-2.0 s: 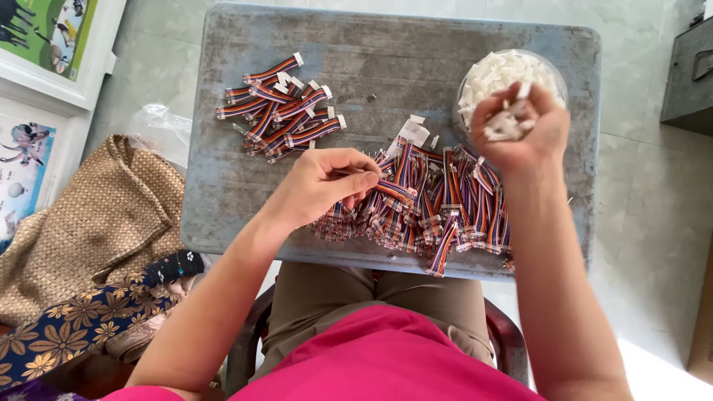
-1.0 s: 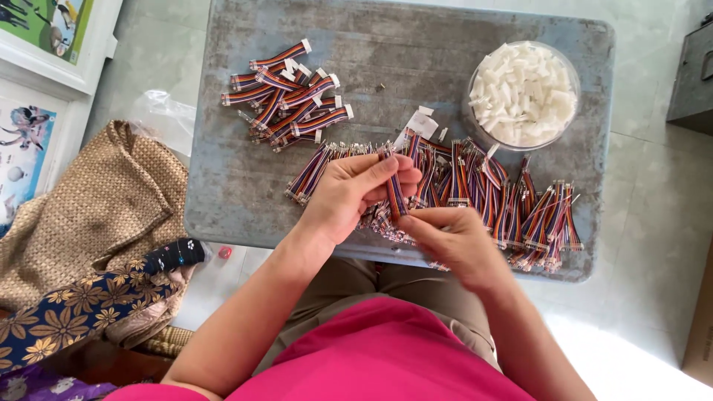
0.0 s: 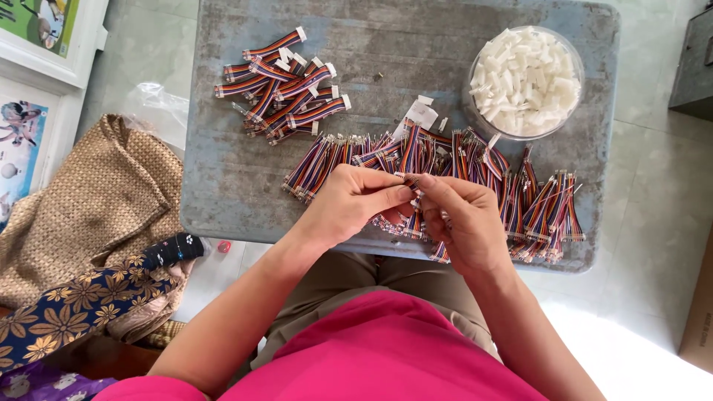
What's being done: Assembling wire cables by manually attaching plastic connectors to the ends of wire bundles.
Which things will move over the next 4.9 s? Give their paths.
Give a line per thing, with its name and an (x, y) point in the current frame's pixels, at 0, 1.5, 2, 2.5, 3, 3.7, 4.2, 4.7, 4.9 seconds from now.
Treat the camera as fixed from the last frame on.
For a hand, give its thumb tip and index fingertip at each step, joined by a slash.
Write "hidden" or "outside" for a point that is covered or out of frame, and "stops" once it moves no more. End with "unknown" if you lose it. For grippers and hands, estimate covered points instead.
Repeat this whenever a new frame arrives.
multicolored ribbon cable: (396, 200) (387, 207) (367, 212) (370, 212) (372, 211) (393, 195) (389, 191) stops
handful of white plastic connectors: hidden (456, 203) (461, 208) (459, 219) (461, 220) (447, 206) (444, 207) (441, 207) (437, 205)
left hand: (411, 195)/(417, 193) (414, 209)/(417, 215) (401, 212)/(401, 217) (398, 216)/(396, 221) (403, 214)/(402, 220) (399, 205)/(408, 210) (400, 204)/(404, 214) (386, 198)/(391, 209) (385, 197)/(388, 210)
right hand: (427, 182)/(415, 180) (421, 202)/(411, 184) (423, 208)/(414, 189) (420, 212)/(412, 192) (427, 211)/(418, 193) (410, 205)/(415, 192) (407, 205)/(411, 193) (405, 206)/(408, 194) (399, 205)/(403, 191)

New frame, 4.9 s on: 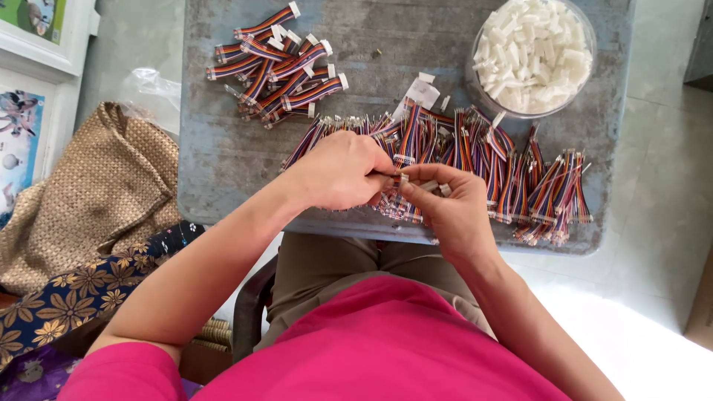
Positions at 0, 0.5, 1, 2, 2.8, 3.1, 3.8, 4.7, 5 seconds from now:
multicolored ribbon cable: (384, 175) (292, 79) (291, 85) stops
multicolored ribbon cable: hidden hidden (404, 153) (387, 154) (389, 172) (381, 212) (385, 217) (384, 210) (381, 201)
handful of white plastic connectors: (438, 188) (468, 188) hidden hidden hidden hidden (454, 177) (447, 195) (449, 191)
left hand: (383, 181)/(387, 194) (321, 79)/(319, 88) (401, 141)/(395, 142) (397, 127)/(411, 120) (393, 138)/(409, 135) (411, 181)/(414, 194) (417, 189)/(418, 204) (409, 201)/(418, 199) (404, 190)/(414, 188)
right hand: (398, 188)/(403, 174) (448, 150)/(446, 147) (438, 151)/(426, 157) (397, 204)/(389, 209) (405, 199)/(403, 204) (420, 160)/(418, 158) (409, 160)/(405, 160) (429, 174)/(413, 159) (414, 170)/(404, 170)

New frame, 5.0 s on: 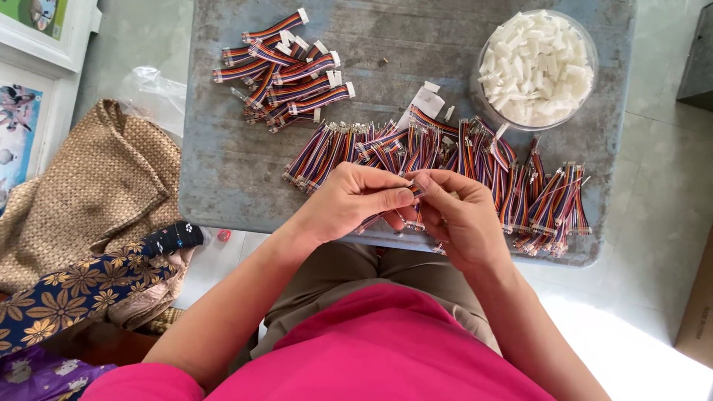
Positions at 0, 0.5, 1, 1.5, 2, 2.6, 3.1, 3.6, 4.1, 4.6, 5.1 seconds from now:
multicolored ribbon cable: (387, 208) (390, 203) (388, 202) (372, 213) (369, 212) (370, 211) (369, 212) (371, 213) (386, 210) (376, 208) (384, 210)
handful of white plastic connectors: (454, 201) (458, 195) (460, 198) (460, 201) (460, 203) (464, 226) (464, 227) (458, 205) (447, 211) (450, 203) (452, 205)
left hand: (411, 199)/(420, 197) (414, 202)/(421, 202) (415, 210)/(423, 212) (408, 211)/(409, 213) (400, 209)/(403, 213) (404, 211)/(405, 215) (399, 212)/(401, 215) (399, 211)/(401, 214) (398, 208)/(403, 216) (391, 197)/(392, 208) (394, 199)/(399, 212)
right hand: (420, 179)/(410, 178) (425, 198)/(421, 186) (424, 200)/(419, 184) (429, 207)/(421, 187) (430, 211)/(422, 190) (430, 206)/(417, 189) (428, 210)/(416, 191) (424, 212)/(420, 195) (408, 215)/(410, 201) (414, 206)/(413, 193) (414, 208)/(413, 194)

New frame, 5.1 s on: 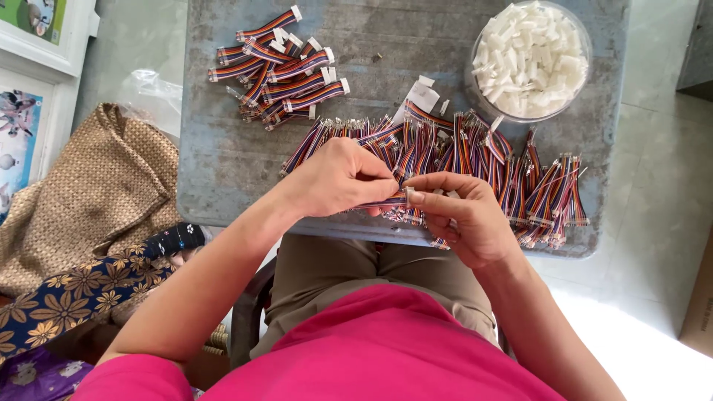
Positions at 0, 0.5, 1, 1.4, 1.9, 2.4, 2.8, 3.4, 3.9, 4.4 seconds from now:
multicolored ribbon cable: (379, 200) (382, 195) (383, 188) (295, 84) stops
multicolored ribbon cable: (428, 116) (428, 116) (428, 116) (428, 116) (433, 117) (422, 140) (400, 157) (398, 164) (388, 212) (385, 213)
handful of white plastic connectors: (448, 196) (443, 196) (442, 197) (450, 194) (460, 190) (435, 193) (433, 211) hidden hidden (454, 206)
left hand: (390, 191)/(395, 204) (395, 195)/(400, 205) (392, 197)/(391, 208) (364, 143)/(371, 151) (419, 104)/(407, 109) (406, 176)/(404, 163) (408, 165)/(406, 172) (402, 138)/(418, 136) (416, 190)/(422, 197) (412, 200)/(421, 202)
right hand: (411, 200)/(409, 186) (406, 197)/(408, 186) (402, 194)/(405, 184) (404, 173)/(404, 164) (450, 152)/(435, 150) (419, 160)/(412, 173) (425, 166)/(401, 196) (395, 205)/(397, 222) (429, 162)/(412, 167) (427, 166)/(415, 184)

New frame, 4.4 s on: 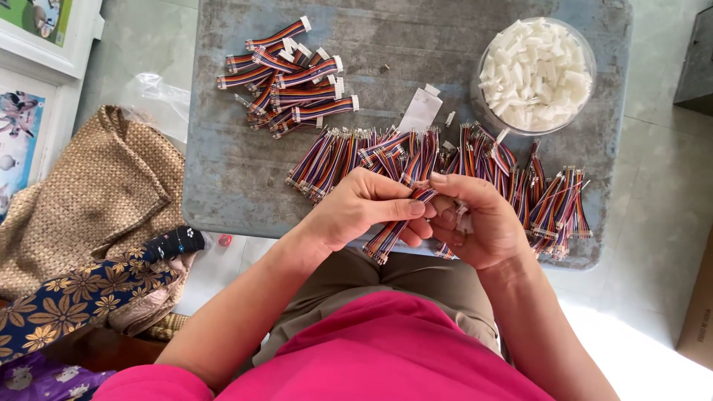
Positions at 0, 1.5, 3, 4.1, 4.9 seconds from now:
multicolored ribbon cable: (397, 226) (390, 211) (373, 221) (390, 200) (385, 193)
handful of white plastic connectors: (462, 218) (459, 212) (471, 236) hidden (438, 210)
left hand: (422, 212)/(431, 215) (417, 193)/(419, 199) (405, 225)/(405, 228) (399, 213)/(411, 215) (393, 204)/(397, 214)
right hand: (436, 178)/(424, 196) (460, 190)/(426, 169) (432, 215)/(422, 198) (412, 211)/(416, 200) (396, 203)/(401, 195)

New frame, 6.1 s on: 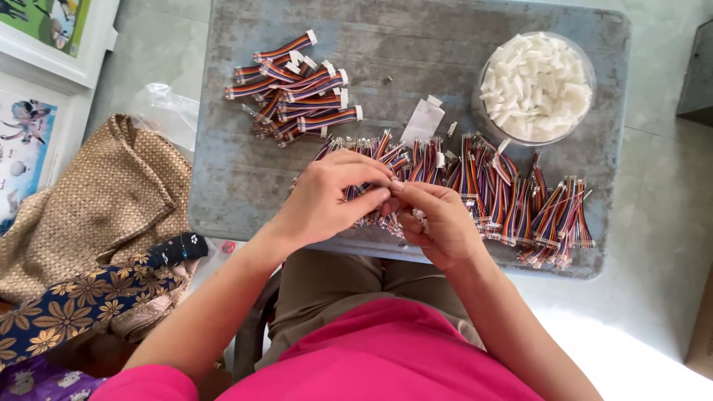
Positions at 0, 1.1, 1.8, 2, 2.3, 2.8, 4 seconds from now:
multicolored ribbon cable: (387, 192) (387, 237) (376, 231) (381, 233) (380, 234) (374, 229) (361, 229)
handful of white plastic connectors: (420, 217) hidden (434, 207) (434, 206) hidden hidden hidden
left hand: (384, 193)/(392, 187) (413, 217)/(419, 226) (406, 212)/(414, 212) (409, 219)/(417, 216) (405, 225)/(414, 223) (399, 220)/(408, 221) (393, 233)/(394, 237)
right hand: (394, 182)/(384, 189) (418, 184)/(418, 209) (437, 196)/(416, 170) (423, 189)/(417, 171) (415, 195)/(412, 192) (414, 211)/(406, 203) (417, 225)/(409, 206)

